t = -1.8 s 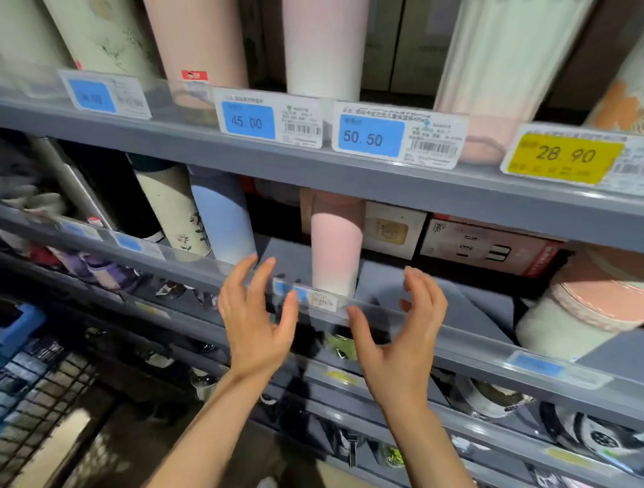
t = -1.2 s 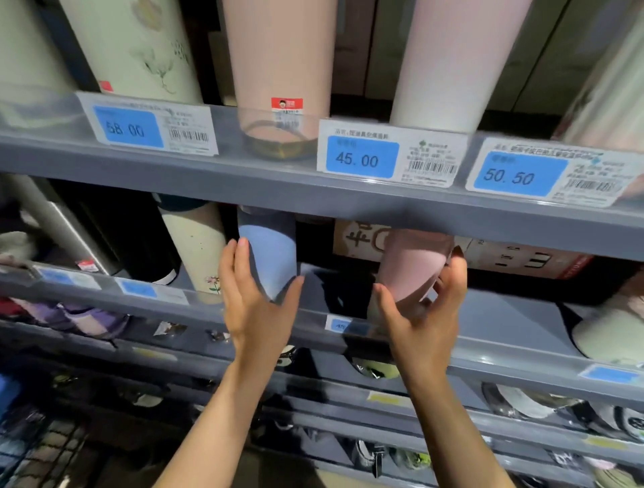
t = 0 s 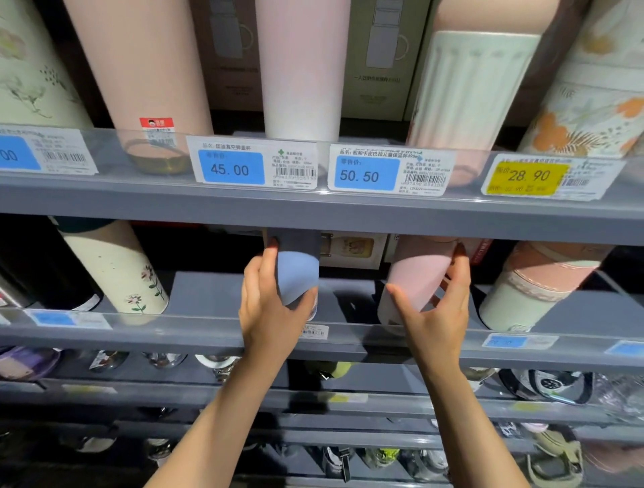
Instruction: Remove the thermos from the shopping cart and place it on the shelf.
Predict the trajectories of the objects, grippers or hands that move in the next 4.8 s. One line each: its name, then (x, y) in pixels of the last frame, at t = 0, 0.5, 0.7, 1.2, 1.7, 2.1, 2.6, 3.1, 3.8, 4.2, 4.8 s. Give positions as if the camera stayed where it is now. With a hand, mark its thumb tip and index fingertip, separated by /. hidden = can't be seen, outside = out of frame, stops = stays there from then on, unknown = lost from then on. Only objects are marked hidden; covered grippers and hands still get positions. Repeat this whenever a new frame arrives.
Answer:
left hand: (313, 289)/(272, 242) (310, 295)/(272, 243) (311, 295)/(277, 244) (298, 308)/(267, 260) (267, 448)/(278, 426) outside outside outside outside outside outside
right hand: (389, 289)/(456, 254) (384, 282)/(449, 253) (382, 279)/(446, 253) (408, 327)/(451, 307) (350, 426)/(356, 416) outside outside outside outside outside outside

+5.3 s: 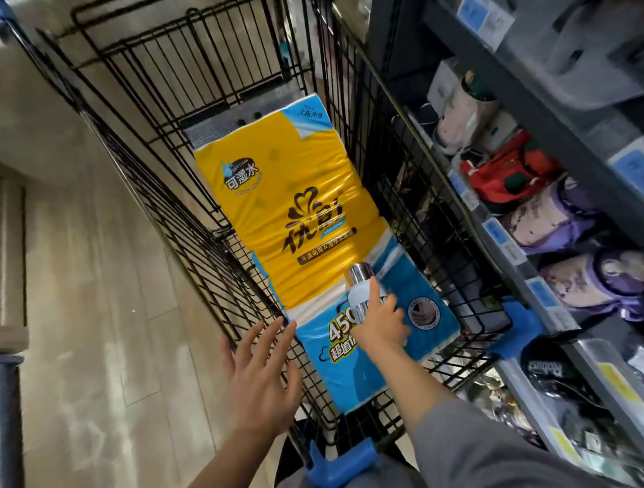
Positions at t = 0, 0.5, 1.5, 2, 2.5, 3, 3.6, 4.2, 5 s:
short light blue thermos with silver cap: (366, 296) (369, 322) hidden hidden hidden hidden hidden hidden hidden
right hand: (355, 329)/(375, 278) (351, 361)/(392, 298) unknown

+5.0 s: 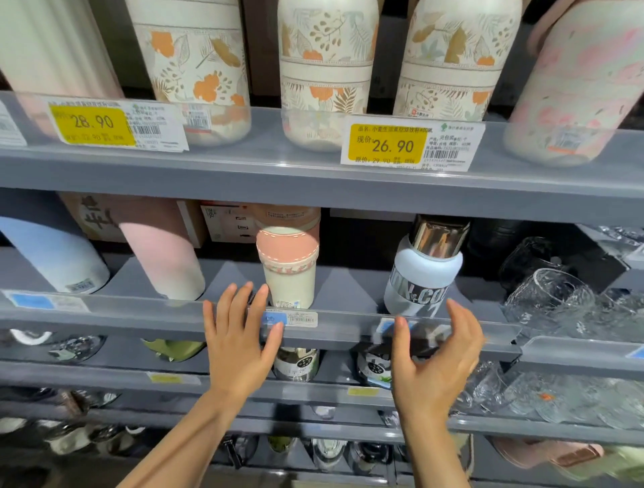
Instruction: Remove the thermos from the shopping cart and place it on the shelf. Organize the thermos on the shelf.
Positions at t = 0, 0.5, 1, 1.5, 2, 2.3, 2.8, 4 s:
left hand: (277, 314)/(260, 285) outside/(3, 361) outside outside outside unknown
right hand: (400, 317)/(448, 298) (82, 334)/(88, 316) outside outside outside unknown

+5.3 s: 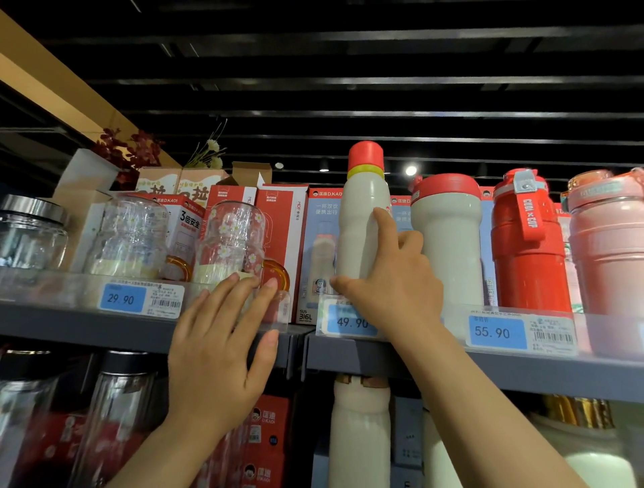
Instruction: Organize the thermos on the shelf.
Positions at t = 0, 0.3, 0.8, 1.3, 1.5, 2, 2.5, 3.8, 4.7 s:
right hand: (334, 272)/(378, 207) (344, 272)/(382, 201) (344, 266)/(384, 202) (341, 269)/(386, 205) (332, 272)/(385, 210) (340, 262)/(391, 207) (331, 266)/(393, 207) (423, 270)/(485, 212) (416, 276)/(484, 217)

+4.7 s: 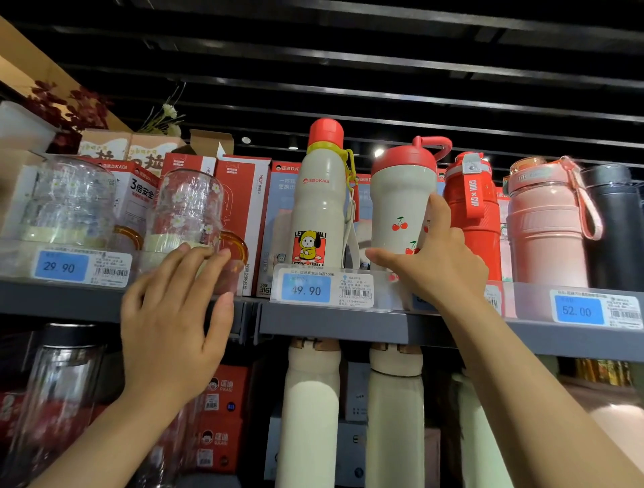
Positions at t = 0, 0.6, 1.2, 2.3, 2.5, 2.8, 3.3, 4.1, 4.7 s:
right hand: (369, 248)/(434, 195) (370, 248)/(430, 194) (374, 188)/(406, 142) (378, 252)/(426, 196) (372, 254)/(428, 198) (370, 254)/(426, 200) (379, 260)/(422, 196) (376, 254)/(445, 199) (374, 245)/(438, 193)

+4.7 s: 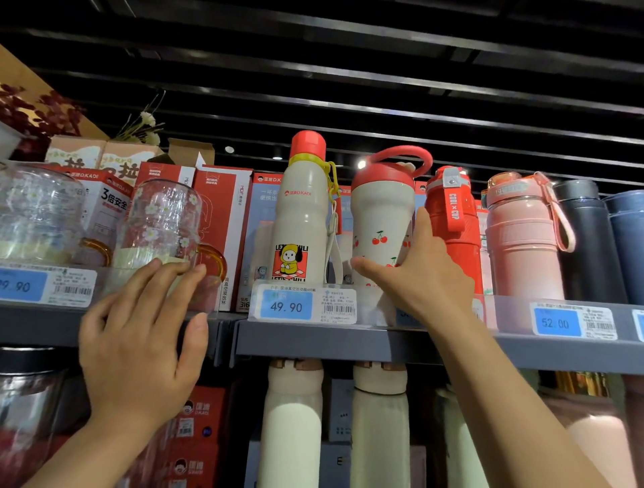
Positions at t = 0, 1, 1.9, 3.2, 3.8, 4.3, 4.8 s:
red thermos with strap: (454, 237) (454, 237) (472, 240) (482, 239) (487, 241) (485, 244) (492, 244)
left hand: (194, 302)/(192, 264) (198, 306)/(193, 267) (364, 310)/(342, 280) (361, 311)/(339, 278) stops
right hand: (357, 258)/(420, 206) (370, 261)/(408, 210) (424, 263)/(480, 207) (446, 257)/(502, 202) (463, 256)/(514, 196) (449, 264)/(507, 226) (444, 265)/(506, 228)

